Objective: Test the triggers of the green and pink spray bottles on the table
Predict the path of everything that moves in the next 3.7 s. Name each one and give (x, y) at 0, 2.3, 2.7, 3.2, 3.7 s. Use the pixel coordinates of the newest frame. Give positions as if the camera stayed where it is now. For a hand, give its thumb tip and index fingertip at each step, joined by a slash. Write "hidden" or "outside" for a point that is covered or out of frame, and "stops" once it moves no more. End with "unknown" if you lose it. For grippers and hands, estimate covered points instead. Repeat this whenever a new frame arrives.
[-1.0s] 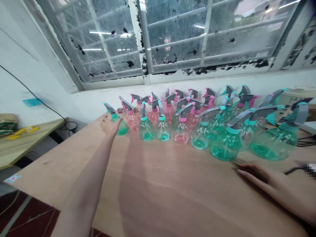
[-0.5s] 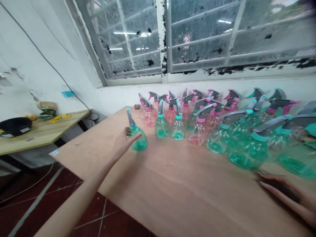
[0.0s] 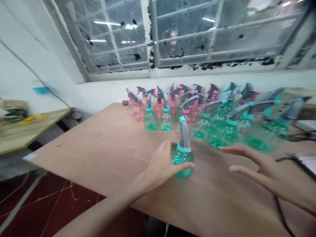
green spray bottle: (183, 157) (243, 151) (244, 151) (245, 152) hidden
left hand: (196, 166)/(178, 151) (202, 155)/(200, 146) stops
right hand: (228, 164)/(224, 152) (230, 138)/(230, 132) (232, 140)/(229, 128) (231, 139)/(232, 133) unknown

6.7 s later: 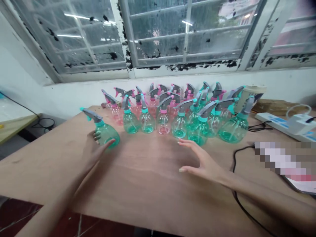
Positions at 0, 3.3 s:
green spray bottle: (105, 133) (114, 123)
pink spray bottle: (117, 113) (91, 170)
left hand: (113, 138)/(100, 130) (103, 191)/(100, 175)
right hand: (180, 171)/(178, 145) (143, 179)/(145, 157)

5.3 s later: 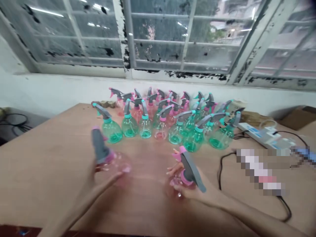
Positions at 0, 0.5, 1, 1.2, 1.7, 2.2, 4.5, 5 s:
pink spray bottle: (183, 183) (217, 171) (221, 162) (223, 166) stops
right hand: (175, 188)/(173, 157) (217, 169)/(209, 149) (217, 152)/(210, 139) (225, 155)/(214, 144) (222, 157)/(211, 149) (220, 155)/(217, 151) (220, 154)/(219, 139) (223, 155)/(217, 151)

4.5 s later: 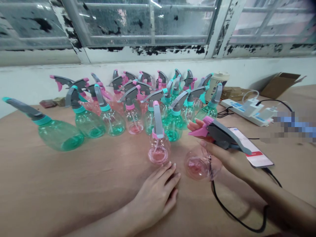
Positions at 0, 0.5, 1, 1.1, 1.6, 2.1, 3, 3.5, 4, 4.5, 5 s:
pink spray bottle: (201, 159) (204, 159) (203, 159) (204, 159) (201, 160) (203, 140) (203, 124) stops
pink spray bottle: (159, 146) (159, 146) (159, 146) (159, 146) (159, 146) (159, 146) (159, 146) (167, 155) (173, 159) (178, 164) (174, 163)
left hand: (175, 190)/(181, 176) (175, 190)/(181, 176) (174, 189)/(182, 175) (173, 189)/(182, 175) (174, 188)/(181, 176) (174, 189)/(181, 177) (173, 196)/(181, 186) (115, 158)/(121, 158) (121, 158)/(126, 159) (123, 161)/(128, 160) (124, 163)/(129, 164)
right hand: (199, 142)/(197, 123) (204, 143)/(197, 139) (202, 144)/(190, 132) (202, 145)/(188, 131) (191, 144)/(197, 145) (199, 120)/(200, 106) (168, 155)/(177, 132) (157, 156)/(155, 142) (163, 145)/(152, 127) (164, 145)/(165, 142) (162, 143)/(158, 136)

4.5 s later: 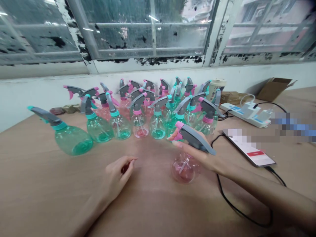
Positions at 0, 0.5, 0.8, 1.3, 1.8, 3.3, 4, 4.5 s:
pink spray bottle: (186, 163) (182, 161) (181, 161) (184, 161) (183, 156) (188, 159) stops
left hand: (133, 162)/(137, 161) (134, 164)/(138, 165) (135, 162)/(137, 157) (140, 164)/(138, 154) (138, 162)/(135, 153) (138, 164)/(139, 157) (137, 161)/(140, 159) (138, 161)/(141, 162)
right hand: (174, 143)/(174, 142) (172, 142)/(168, 136) (172, 141)/(168, 137) (172, 139)/(172, 140) (172, 136)/(168, 132) (177, 135)/(181, 144) (176, 139)/(172, 134) (174, 138)/(177, 141)

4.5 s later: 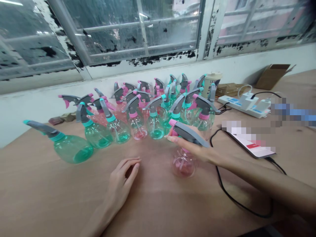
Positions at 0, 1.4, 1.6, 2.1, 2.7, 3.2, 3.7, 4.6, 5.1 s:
green spray bottle: (70, 145) (70, 145) (70, 145) (70, 145) (70, 145) (70, 145) (69, 150) (134, 158) (181, 164)
green spray bottle: (96, 132) (96, 132) (96, 132) (96, 132) (96, 132) (96, 132) (96, 132) (130, 162) (200, 144)
pink spray bottle: (203, 122) hidden (202, 120) (204, 119) (206, 134) stops
pink spray bottle: (184, 159) (183, 135) (183, 134) (182, 131) (182, 132) (169, 134) (166, 134) stops
left hand: (137, 165)/(141, 165) (190, 151)/(170, 128) (189, 149)/(170, 126) (190, 147)/(170, 125) (160, 146)/(157, 137) (63, 149)/(48, 149) (75, 143)/(63, 143) unknown

